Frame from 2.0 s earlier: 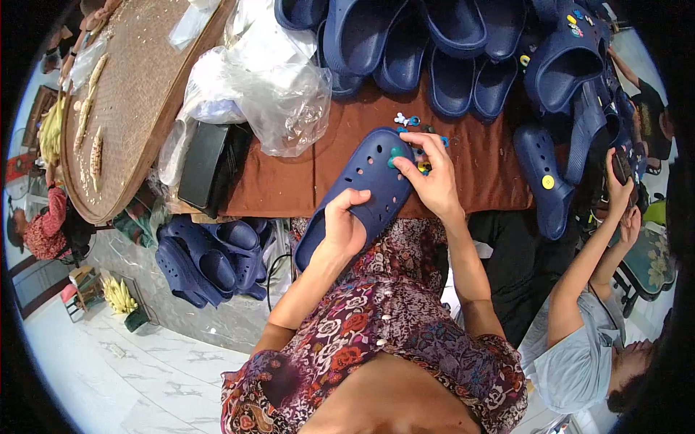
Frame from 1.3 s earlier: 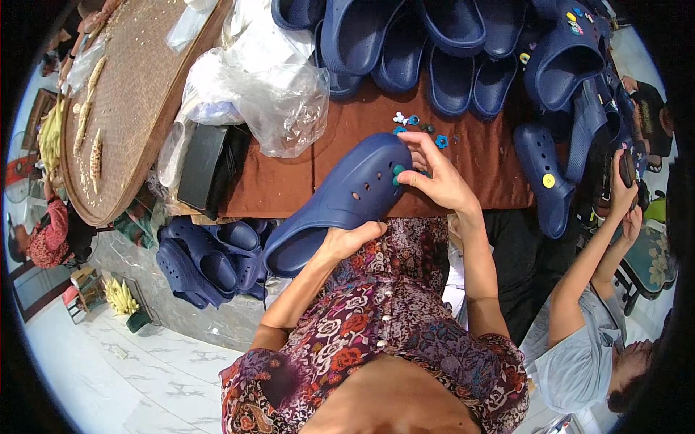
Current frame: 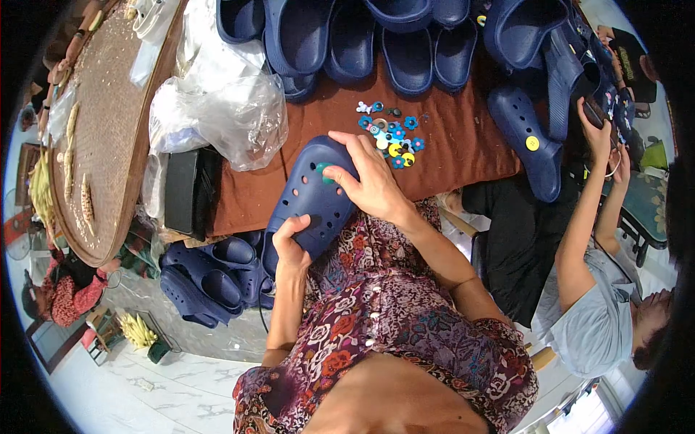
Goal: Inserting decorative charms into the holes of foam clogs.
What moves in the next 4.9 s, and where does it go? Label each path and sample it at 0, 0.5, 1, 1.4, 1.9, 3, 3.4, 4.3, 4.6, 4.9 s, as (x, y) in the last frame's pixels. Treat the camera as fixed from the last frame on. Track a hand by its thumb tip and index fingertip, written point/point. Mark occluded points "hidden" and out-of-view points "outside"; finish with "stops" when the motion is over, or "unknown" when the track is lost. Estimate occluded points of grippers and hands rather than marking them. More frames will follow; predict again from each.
navy foam clog: (312, 202) (316, 209) (325, 188) (322, 185) (324, 182) (330, 176) (331, 174) (321, 183) stops
green charm: (325, 171) (331, 172) (336, 145) (329, 137) (323, 131) (325, 123) (325, 124) (312, 136) stops
blue and white lettered charm: hidden hidden (384, 129) (381, 134) (382, 133) (357, 165) (359, 167) (345, 174) stops
left hand: (307, 221)/(308, 183) (313, 225)/(315, 187) (320, 196)/(324, 166) (325, 183)/(327, 162) (330, 183)/(334, 169) (341, 179)/(342, 170) (342, 186)/(340, 173) (327, 191)/(332, 181) (327, 191)/(332, 184) (332, 191)/(333, 176)
right hand: (328, 172)/(337, 135) (328, 178)/(334, 134) (400, 139)/(397, 133) (394, 140)/(393, 129) (393, 141)/(400, 134) (367, 168)/(361, 156) (360, 171)/(367, 141) (351, 194)/(348, 170) (347, 192)/(348, 171) (387, 148)/(385, 140)

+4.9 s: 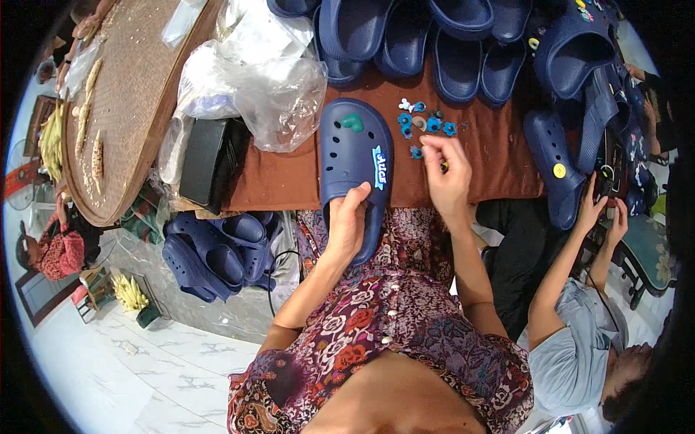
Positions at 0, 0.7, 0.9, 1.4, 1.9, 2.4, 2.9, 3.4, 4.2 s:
green charm: (352, 123) (352, 123) (357, 125) (369, 128) (380, 134) (373, 135) (368, 147) (358, 145) (379, 145)
blue and white lettered charm: (379, 167) (380, 169) (383, 172) (390, 178) (392, 185) (386, 186) (374, 200) (366, 197) (379, 196)
brown charm: (419, 123) (416, 125) (397, 131) (388, 140) (394, 149) (386, 150) (381, 164) (373, 163) (389, 164)
left hand: (362, 183)/(364, 168) (356, 173)/(359, 148) (361, 176)/(365, 149) (371, 184)/(374, 156) (375, 191)/(378, 178) (366, 192)/(368, 163) (344, 186)/(355, 169) (335, 184)/(344, 168) (347, 179)/(357, 165)
right hand: (423, 149)/(422, 141) (422, 130)/(426, 124) (405, 139)/(411, 134) (398, 147)/(396, 139) (394, 155)/(405, 121) (385, 153)/(391, 120) (385, 165)/(395, 140) (447, 172)/(453, 157) (443, 166)/(438, 155)

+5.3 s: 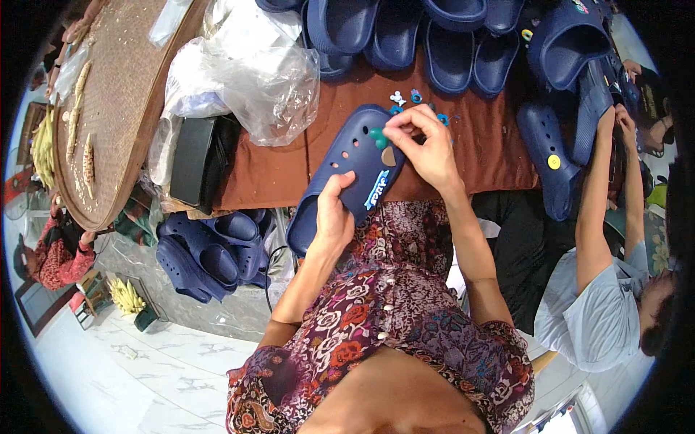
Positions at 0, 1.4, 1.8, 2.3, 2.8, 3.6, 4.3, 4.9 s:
navy foam clog: (347, 178) (343, 186) (338, 187) (338, 190) (338, 190) (337, 189) (346, 189) (338, 200)
green charm: (379, 138) (398, 160) (400, 165) (403, 167) (406, 169) (405, 170) (407, 166) (393, 184)
blue and white lettered charm: (377, 189) (379, 205) (378, 206) (382, 207) (381, 211) (376, 212) (380, 213) (365, 224)
brown charm: (389, 156) (399, 179) (400, 181) (403, 181) (403, 185) (400, 187) (405, 188) (389, 202)
pale blue ball charm: hidden (392, 138) (394, 146) (398, 149) (400, 152) (399, 155) (398, 152) (383, 171)
left hand: (348, 172)/(356, 158) (358, 173)/(365, 166) (363, 173)/(373, 164) (372, 178)/(380, 168) (373, 193)/(382, 166) (368, 203)/(374, 182) (362, 197)/(372, 174) (345, 209)/(355, 189)
right hand: (388, 132)/(391, 125) (400, 148)/(400, 137) (403, 153)/(400, 145) (404, 157)/(401, 144) (402, 156)/(396, 124) (402, 158)/(399, 132) (400, 147)/(393, 133) (384, 170)/(382, 147)

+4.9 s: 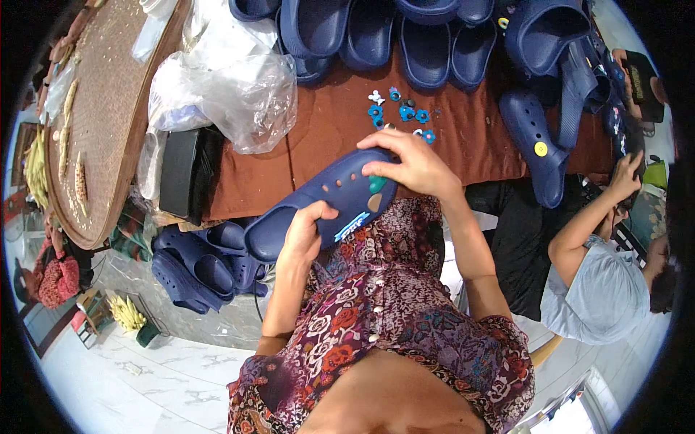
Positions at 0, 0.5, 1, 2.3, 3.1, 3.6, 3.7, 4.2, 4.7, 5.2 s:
navy foam clog: (323, 203) (326, 200) (330, 191) (330, 188) (326, 192) (330, 194) (328, 194) (323, 196) stops
green charm: (377, 183) (366, 175) (368, 160) hidden (396, 167) (394, 169) (392, 169) (393, 172) (375, 184) (370, 176)
blue and white lettered charm: (352, 226) (347, 223) (355, 210) (378, 203) (374, 206) (372, 208) (370, 209) (368, 211) (351, 220) (347, 221)
brown charm: (375, 202) (368, 196) (373, 180) (394, 173) (395, 179) (394, 185) (392, 186) (390, 189) (375, 197) (370, 196)
pale blue ball charm: (366, 171) (355, 164) (356, 149) hidden hidden hidden hidden hidden hidden (360, 163)
yellow ring charm: hidden hidden (407, 150) (384, 151) (384, 156) (373, 154) (373, 155) (373, 157) (353, 167) (345, 168)
left hand: (331, 211)/(340, 191) (322, 213)/(331, 188) (326, 189)/(334, 172) (366, 188)/(365, 162) (375, 196)/(371, 171) (360, 183)/(367, 165) (361, 182)/(368, 165) (361, 189)/(363, 166) (336, 191)/(340, 179) (322, 194)/(329, 184)
right hand: (367, 170)/(364, 147) (401, 144)/(399, 131) (420, 144)/(424, 133) (386, 154)/(384, 145) (391, 154)/(389, 145) (379, 153)/(378, 146) (378, 153)/(376, 143) (373, 158)/(363, 143) (355, 168)/(352, 149) (377, 148)/(373, 136)

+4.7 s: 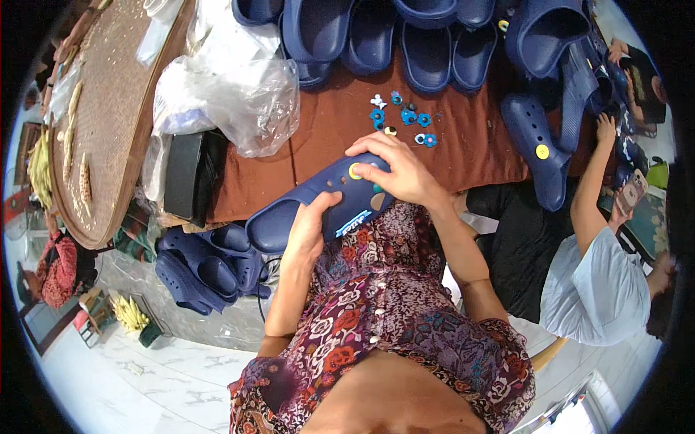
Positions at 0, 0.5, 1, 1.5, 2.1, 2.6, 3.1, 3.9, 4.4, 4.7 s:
navy foam clog: (321, 203) (324, 200) (337, 188) (341, 185) (339, 181) (320, 169) (316, 167) (326, 170) (326, 177) (326, 177)
green charm: (378, 188) (373, 180) (384, 159) (387, 155) hidden hidden hidden hidden hidden hidden
blue and white lettered charm: (354, 222) (350, 224) (364, 208) (369, 206) (367, 212) (347, 195) (341, 185) (347, 187) stops
brown charm: (378, 201) (372, 199) (385, 181) (388, 175) hidden hidden hidden hidden hidden hidden
pale blue ball charm: hidden (363, 167) (373, 146) (375, 144) hidden hidden hidden hidden hidden hidden
yellow ring charm: (356, 170) (348, 171) (359, 153) (362, 152) (358, 152) hidden hidden hidden hidden (345, 125)
blue flower charm: (430, 140) (430, 140) (432, 136) (412, 146) (367, 145) (325, 147) (320, 137) hidden hidden hidden
left hand: (339, 194)/(343, 182) (326, 196)/(332, 187) (329, 179)/(344, 166) (338, 185)/(348, 171) (342, 181)/(347, 171) (310, 149)/(324, 143) (287, 173)/(295, 170) (315, 151)/(317, 134) (312, 150)/(321, 131) (327, 152)/(338, 131)
right hand: (358, 171)/(356, 153) (380, 151)/(376, 140) (433, 139)/(435, 128) (416, 147)/(416, 135) (356, 173)/(356, 163) (326, 151)/(324, 137) (319, 142)/(318, 130) (322, 142)/(321, 132) (330, 138)/(324, 121) (367, 124)/(361, 115)

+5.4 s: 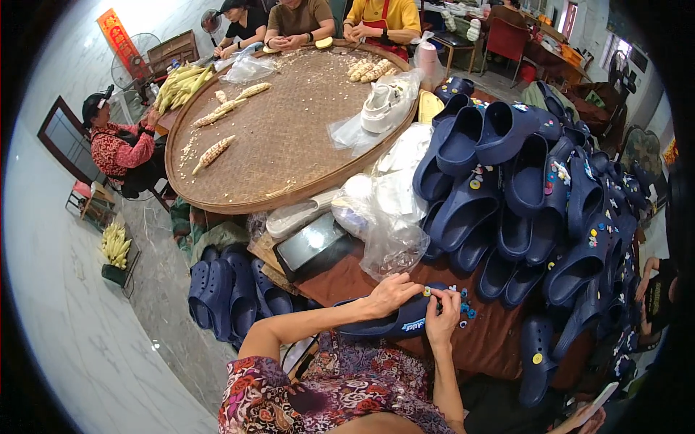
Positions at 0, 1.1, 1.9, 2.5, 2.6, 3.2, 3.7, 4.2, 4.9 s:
green charm: hidden hidden hidden (438, 303) (440, 302) (440, 313) (426, 313) (432, 314) (440, 314)
pale blue ball charm: hidden hidden hidden hidden (436, 292) (440, 305) (427, 304) (421, 303) (438, 304)
yellow ring charm: (427, 292) (426, 287) (426, 290) (425, 291) (426, 290) (429, 306) (414, 302) (409, 303) (426, 303)
blue flower charm: hidden hidden hidden (416, 293) (416, 293) (417, 309) (403, 304) (401, 302) (415, 307)
left hand: (410, 299)/(421, 291) (405, 296)/(420, 288) (399, 301)/(417, 289) (393, 303)/(400, 304) (400, 289)/(412, 294) (413, 318)/(411, 304) (401, 311)/(399, 300) (395, 307)/(395, 300) (390, 301)/(406, 303)
right hand: (433, 299)/(434, 292) (433, 298)/(430, 287) (431, 303)/(429, 291) (429, 298)/(432, 289) (430, 294)/(439, 285) (419, 311)/(446, 281) (408, 308)/(430, 285) (409, 308)/(428, 286) (461, 328)/(470, 321)

